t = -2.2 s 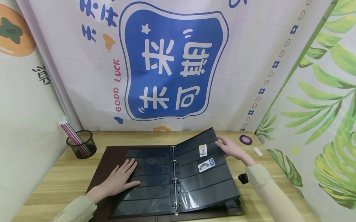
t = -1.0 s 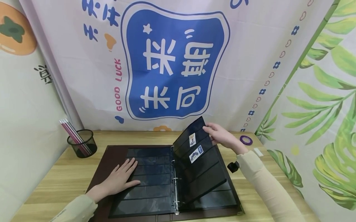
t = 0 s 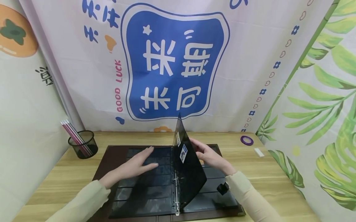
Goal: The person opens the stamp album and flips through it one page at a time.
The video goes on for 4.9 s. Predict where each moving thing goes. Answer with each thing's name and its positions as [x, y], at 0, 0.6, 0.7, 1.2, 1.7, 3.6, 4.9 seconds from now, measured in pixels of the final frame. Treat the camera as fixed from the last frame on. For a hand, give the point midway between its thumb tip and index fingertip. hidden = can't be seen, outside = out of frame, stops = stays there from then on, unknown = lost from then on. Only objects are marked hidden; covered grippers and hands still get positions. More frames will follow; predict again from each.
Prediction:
black album page with two white and blue stamps: [187, 164] [181, 169] [180, 169] [177, 170] [178, 169] [144, 176] [145, 181]
left hand: [151, 155] [176, 130] [174, 130] [167, 128] [168, 132] [122, 152] unknown
right hand: [185, 144] [177, 145] [175, 146] [193, 154] [203, 160] [203, 160] [205, 157]

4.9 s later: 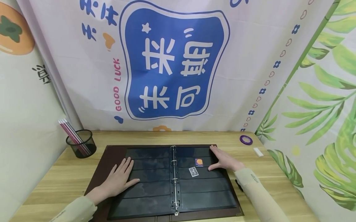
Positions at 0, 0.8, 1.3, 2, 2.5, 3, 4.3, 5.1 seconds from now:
black album page with orange and grey stamps: [204, 178] [204, 178] [203, 178] [204, 177] [204, 172] [202, 168] [200, 166] [190, 163]
right hand: [204, 157] [205, 156] [204, 156] [212, 153] [211, 143] [205, 136] [205, 134] [195, 135]

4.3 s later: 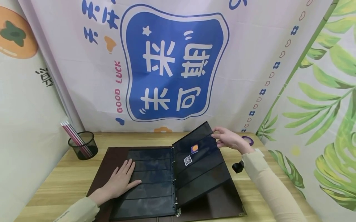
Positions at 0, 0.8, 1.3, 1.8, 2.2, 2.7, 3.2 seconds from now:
black album page with orange and grey stamps: [201, 166] [191, 163] [186, 165] [179, 165] [164, 163] [146, 172] [144, 178]
right hand: [206, 134] [195, 136] [187, 139] [179, 143] [184, 146] [199, 157] [201, 163]

